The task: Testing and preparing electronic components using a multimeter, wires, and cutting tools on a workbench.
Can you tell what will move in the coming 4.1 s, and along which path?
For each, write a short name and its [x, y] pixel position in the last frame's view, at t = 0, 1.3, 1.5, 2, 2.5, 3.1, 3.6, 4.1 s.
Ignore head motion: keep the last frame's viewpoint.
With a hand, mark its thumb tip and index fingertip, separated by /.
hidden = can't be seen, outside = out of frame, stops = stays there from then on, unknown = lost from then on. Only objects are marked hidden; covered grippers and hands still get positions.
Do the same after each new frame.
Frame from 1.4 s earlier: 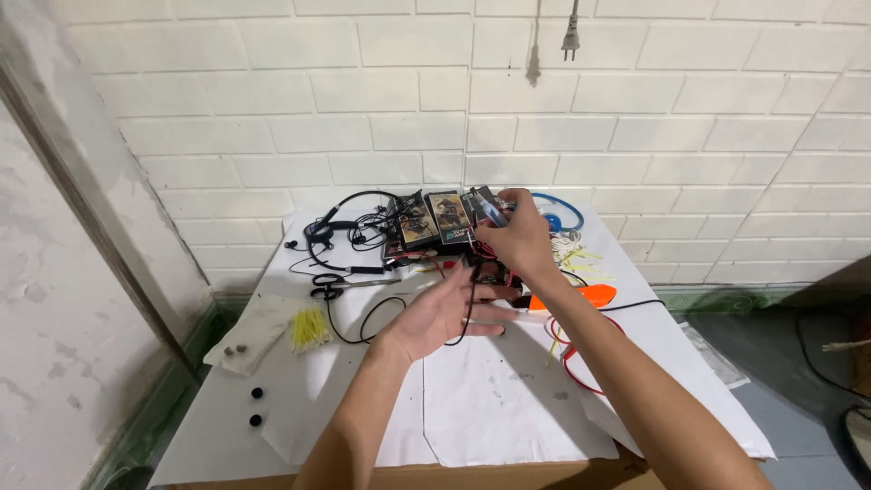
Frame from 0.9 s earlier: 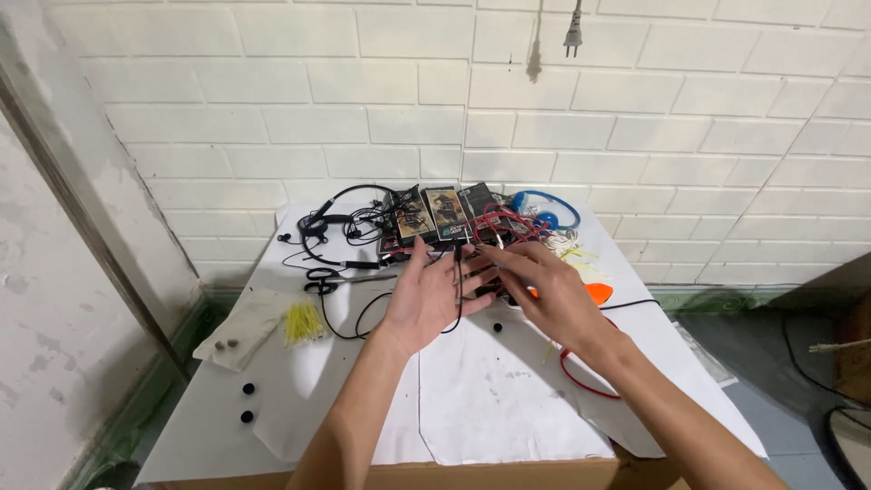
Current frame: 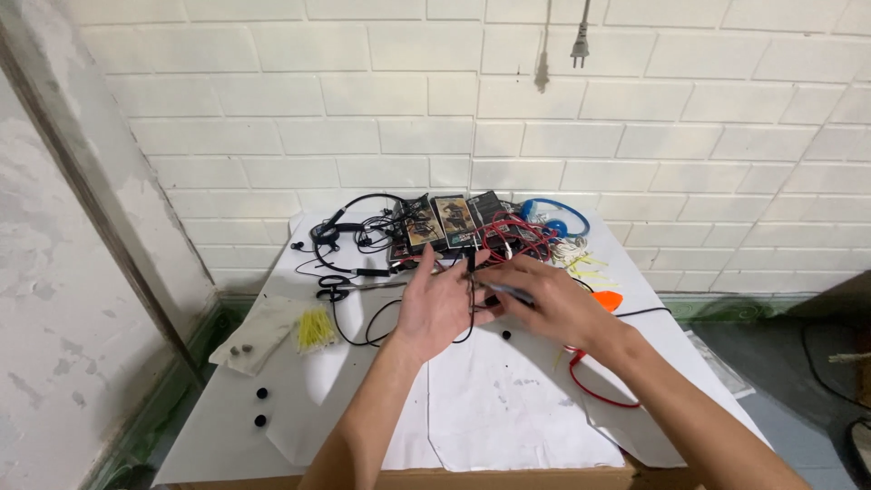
light blue craft knife: [510, 291] [515, 322] [518, 320] [546, 295] [540, 325] [537, 335] [548, 388] [684, 377]
black wired earphones with inline remote: [401, 320] [409, 323] [409, 325] [408, 329] [410, 322] [407, 321] [400, 326] [416, 344]
left hand: [428, 242]/[491, 250] [432, 245]/[505, 265] [433, 246]/[508, 266] [490, 310]/[512, 288] [499, 324]/[502, 280] [490, 318]/[496, 267] [469, 292]/[470, 296] [494, 402]/[498, 396]
right hand: [500, 298]/[478, 279] [503, 321]/[481, 299] [507, 323]/[488, 307] [528, 300]/[514, 271] [530, 324]/[510, 304] [522, 332]/[498, 308] [545, 397]/[529, 388] [665, 382]/[661, 364]

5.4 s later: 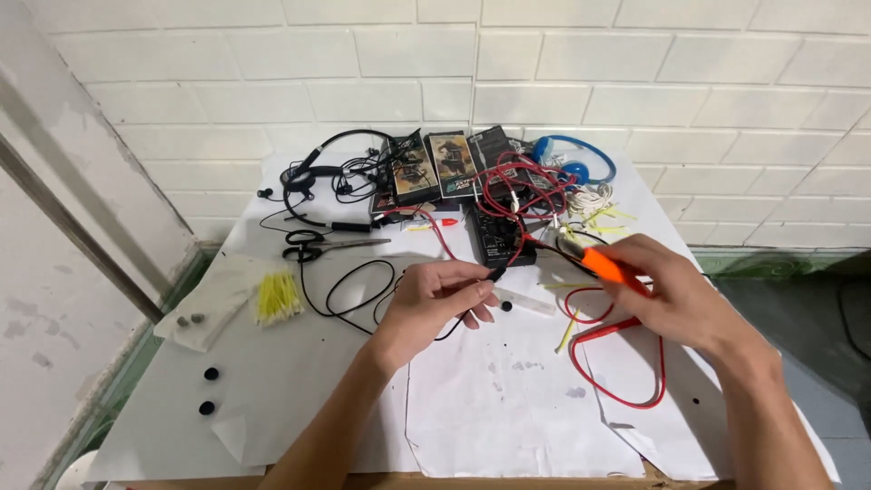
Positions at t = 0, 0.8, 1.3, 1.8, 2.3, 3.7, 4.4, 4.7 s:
orange and black utility knife: [608, 268] [561, 297] [554, 288] [549, 294] [547, 300] [549, 303] [555, 302] [554, 298]
left hand: [491, 289]/[492, 279] [500, 305]/[508, 294] [473, 266]/[482, 267] [479, 272]/[492, 272] [473, 267]/[486, 271] [477, 275]/[479, 268] [479, 270]/[489, 271] [476, 272]/[490, 265]
right hand: [609, 290]/[592, 260] [506, 313]/[515, 272] [541, 287]/[536, 265] [529, 290]/[525, 269] [530, 296]/[521, 278] stops

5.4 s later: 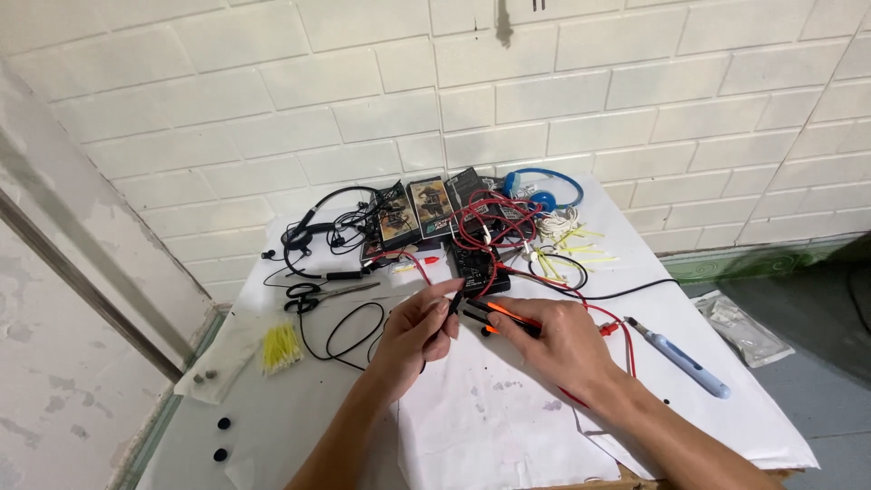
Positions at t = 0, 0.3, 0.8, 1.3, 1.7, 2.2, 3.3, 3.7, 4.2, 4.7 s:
orange and black utility knife: [508, 320] [507, 322] [506, 322] [503, 329] [498, 398] [505, 404] stops
left hand: [442, 305]/[464, 287] [442, 307]/[466, 294] [443, 307]/[465, 311] [416, 286]/[433, 284] [424, 285]/[437, 294] [442, 295]/[439, 294] [450, 306]/[446, 294] [445, 312]/[448, 301] [435, 314]/[446, 298] [449, 300]/[455, 291]
right hand: [491, 318]/[485, 300] [492, 321]/[486, 303] [492, 323]/[485, 305] [492, 336]/[482, 324] [481, 406]/[473, 404] [457, 295]/[454, 284] [460, 311]/[449, 297] [459, 312]/[447, 302] [451, 322]/[454, 315] [465, 307]/[458, 311]

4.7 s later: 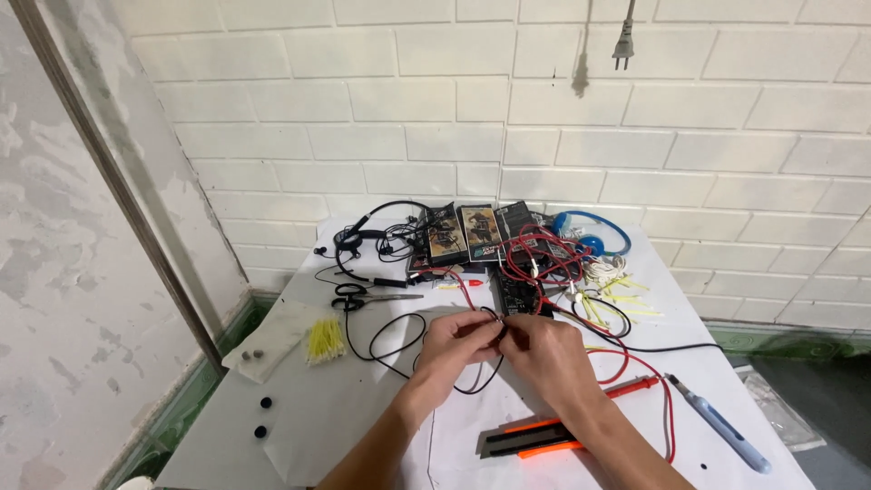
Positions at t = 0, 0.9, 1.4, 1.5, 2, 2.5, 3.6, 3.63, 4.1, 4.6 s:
left hand: [500, 326]/[504, 319] [486, 314]/[490, 320] [474, 307]/[478, 313] [473, 308]/[476, 312] [468, 301]/[469, 306] [482, 311]/[483, 316] [492, 316]/[490, 316] [490, 316]/[489, 316] stops
right hand: [511, 336]/[503, 338] [529, 322]/[530, 314] [514, 329]/[509, 323] [516, 331]/[511, 324] [510, 375]/[507, 372] [484, 353]/[493, 324] [498, 339]/[500, 323] stops

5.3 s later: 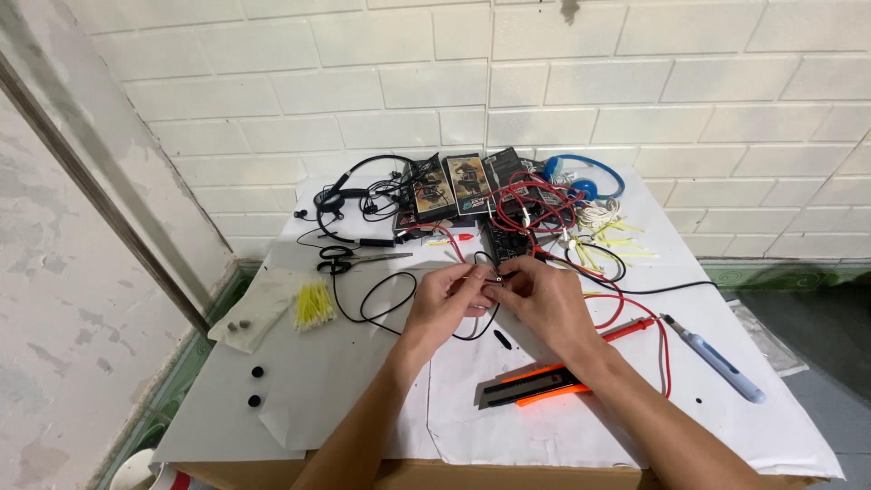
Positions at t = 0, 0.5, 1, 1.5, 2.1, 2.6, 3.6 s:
black wired earphones with inline remote: [410, 301] [410, 302] [419, 299] [421, 298] [397, 317] [404, 337] [390, 330]
small black remote casing half: hidden [503, 276] [490, 298] [491, 297] [491, 296] [492, 298] hidden
left hand: [483, 270]/[489, 270] [492, 283]/[484, 265] [429, 260]/[438, 254] [456, 269]/[471, 247] [424, 369]/[431, 347] [407, 394]/[427, 381] [490, 299]/[482, 296]
right hand: [495, 295]/[500, 272] [484, 305]/[492, 270] [543, 229]/[542, 232] [468, 313]/[460, 277] [493, 301]/[485, 294] [511, 286]/[499, 281] [548, 250]/[541, 242]

